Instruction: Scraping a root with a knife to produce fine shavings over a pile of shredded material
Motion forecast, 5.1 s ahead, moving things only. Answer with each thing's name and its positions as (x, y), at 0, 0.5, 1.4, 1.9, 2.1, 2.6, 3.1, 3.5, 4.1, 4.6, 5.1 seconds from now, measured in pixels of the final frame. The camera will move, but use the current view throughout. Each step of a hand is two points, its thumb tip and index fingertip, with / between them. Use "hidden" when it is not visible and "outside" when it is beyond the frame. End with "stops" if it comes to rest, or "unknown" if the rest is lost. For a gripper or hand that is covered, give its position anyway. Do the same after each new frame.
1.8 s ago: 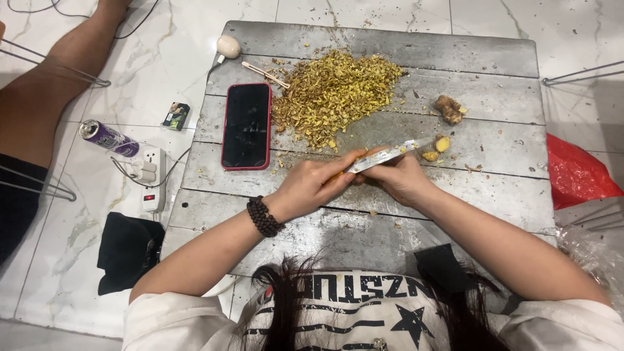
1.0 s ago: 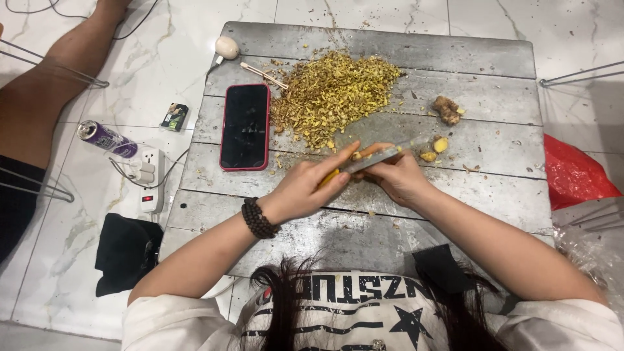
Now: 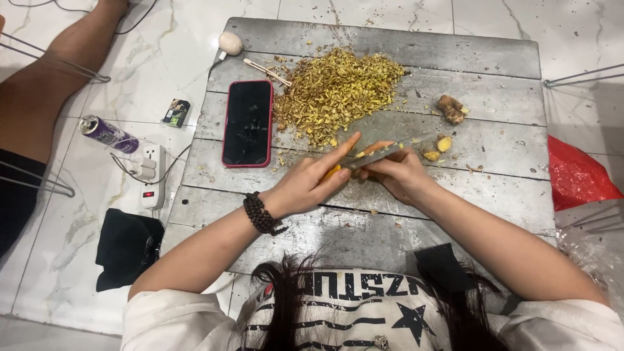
knife with yellow handle: (371, 157) (374, 159) (370, 144) (373, 159) (373, 157) (374, 161) (375, 163) (373, 155) (373, 159) stops
left hand: (346, 171)/(358, 135) (343, 172)/(362, 142) stops

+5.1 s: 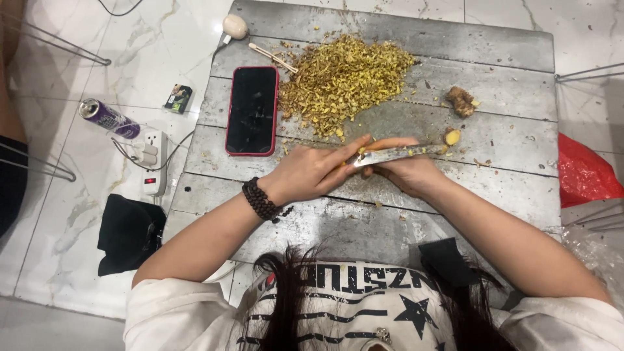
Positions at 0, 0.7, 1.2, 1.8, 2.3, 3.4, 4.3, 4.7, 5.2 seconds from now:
knife with yellow handle: (382, 156) (378, 148) (372, 140) (374, 139) (374, 141) (378, 138) (376, 130) (374, 127) (372, 134)
small ginger root piece: (367, 171) (364, 165) (364, 160) (387, 145) stops
left hand: (352, 165)/(368, 138) (351, 161)/(368, 135) (348, 158)/(360, 127) (338, 167)/(359, 144) (335, 167)/(359, 143) (338, 171)/(363, 143) (340, 162)/(361, 136) (340, 158)/(360, 132) (338, 163)/(356, 140)
right hand: (366, 162)/(363, 151) (372, 155)/(370, 144) (370, 153)/(364, 147) (383, 149)/(383, 145) (385, 151)/(385, 146) (387, 150)/(386, 146) (385, 151)/(384, 144) (381, 152)/(379, 144) (384, 150)/(385, 145)

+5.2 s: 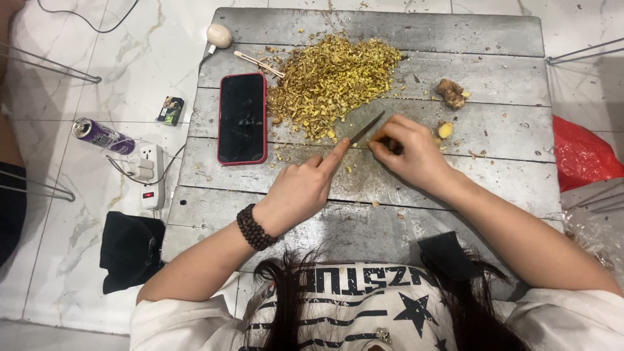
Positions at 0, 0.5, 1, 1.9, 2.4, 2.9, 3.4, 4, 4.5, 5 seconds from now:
knife with yellow handle: (360, 134) (365, 139) (366, 142) (362, 145) (361, 126) (338, 113) (359, 132) (363, 136) (362, 132) (366, 138)
left hand: (328, 166)/(345, 141) (328, 172)/(349, 147) (327, 175)/(350, 148) (322, 182)/(348, 152) (316, 173)/(348, 135) (314, 157)/(328, 121) (322, 164)/(345, 140) (326, 168)/(350, 143) (327, 165)/(349, 139) (330, 167)/(354, 143)
right hand: (375, 146)/(376, 142) (375, 147)/(377, 143) (376, 148)/(377, 148) (375, 148)/(379, 149) (403, 114)/(406, 115) (411, 106)/(416, 114) (397, 118)/(408, 139) (387, 133)/(375, 126) (386, 129)/(377, 123) (386, 130)/(378, 130)

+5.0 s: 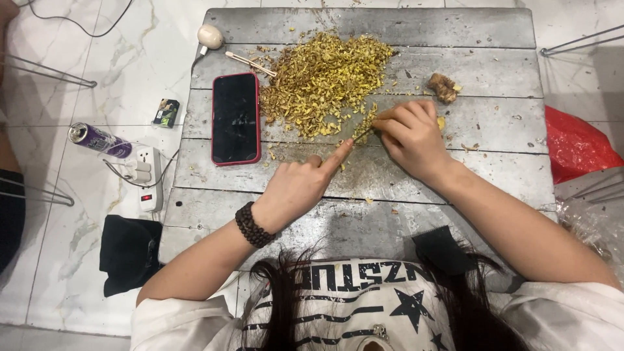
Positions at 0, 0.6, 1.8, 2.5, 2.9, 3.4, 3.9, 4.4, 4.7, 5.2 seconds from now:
right hand: (382, 127)/(374, 127) (381, 131)/(373, 130) (380, 131)/(373, 127) (373, 137)/(374, 128) (378, 132)/(370, 120) (381, 133)/(377, 125) (374, 144)/(374, 144) (387, 142)/(375, 138) (391, 134)/(377, 129) (391, 130)/(377, 128)

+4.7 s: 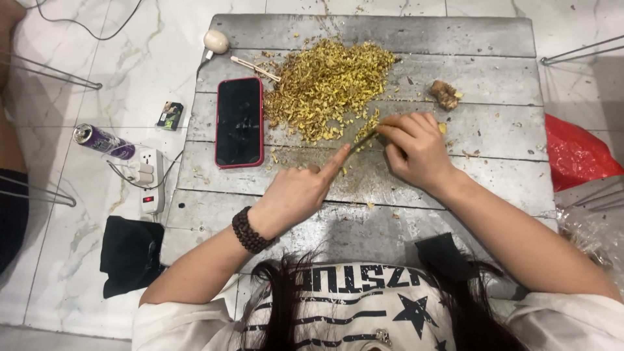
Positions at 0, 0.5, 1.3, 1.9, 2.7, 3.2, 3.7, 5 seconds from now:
knife with yellow handle: (359, 143) (360, 144) (365, 146) (361, 145) (360, 151) (353, 147) (355, 149) (337, 129)
left hand: (326, 175)/(345, 147) (324, 176)/(346, 147) (326, 182)/(352, 151) (331, 174)/(343, 147) (319, 187)/(343, 161) (316, 178)/(339, 152) (317, 178)/(341, 155) (301, 165)/(326, 136)
right hand: (392, 138)/(378, 132) (392, 134)/(378, 132) (387, 139)/(379, 136) (372, 144)/(374, 144) (374, 154)/(376, 152) stops

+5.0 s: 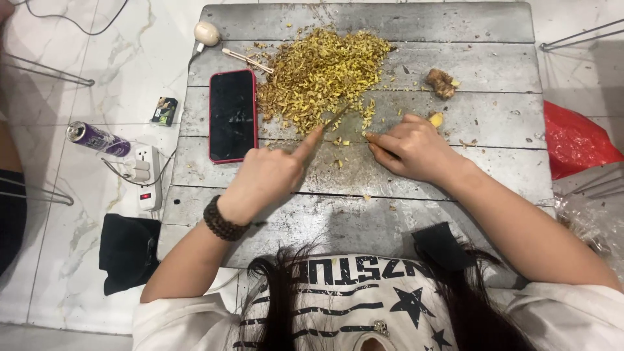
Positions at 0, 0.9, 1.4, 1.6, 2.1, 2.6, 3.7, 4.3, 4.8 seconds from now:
knife with yellow handle: (331, 121) (329, 113) (332, 119) (331, 115) (338, 131) (328, 133) (331, 134) (325, 125) (331, 114)
left hand: (296, 158)/(321, 128) (300, 150)/(317, 119) (300, 150)/(317, 124) (301, 148)/(317, 120) (306, 156)/(326, 133) (305, 162)/(319, 133) (301, 159)/(318, 135) (295, 152)/(313, 126) (291, 143)/(313, 119)
right hand: (374, 145)/(373, 142) (372, 146)/(375, 146) (376, 134)/(374, 125) (378, 127)/(377, 122) (378, 124)/(371, 123) (376, 123)/(369, 105) (380, 126)/(375, 123) (374, 127)/(371, 126) (390, 110)/(385, 109)

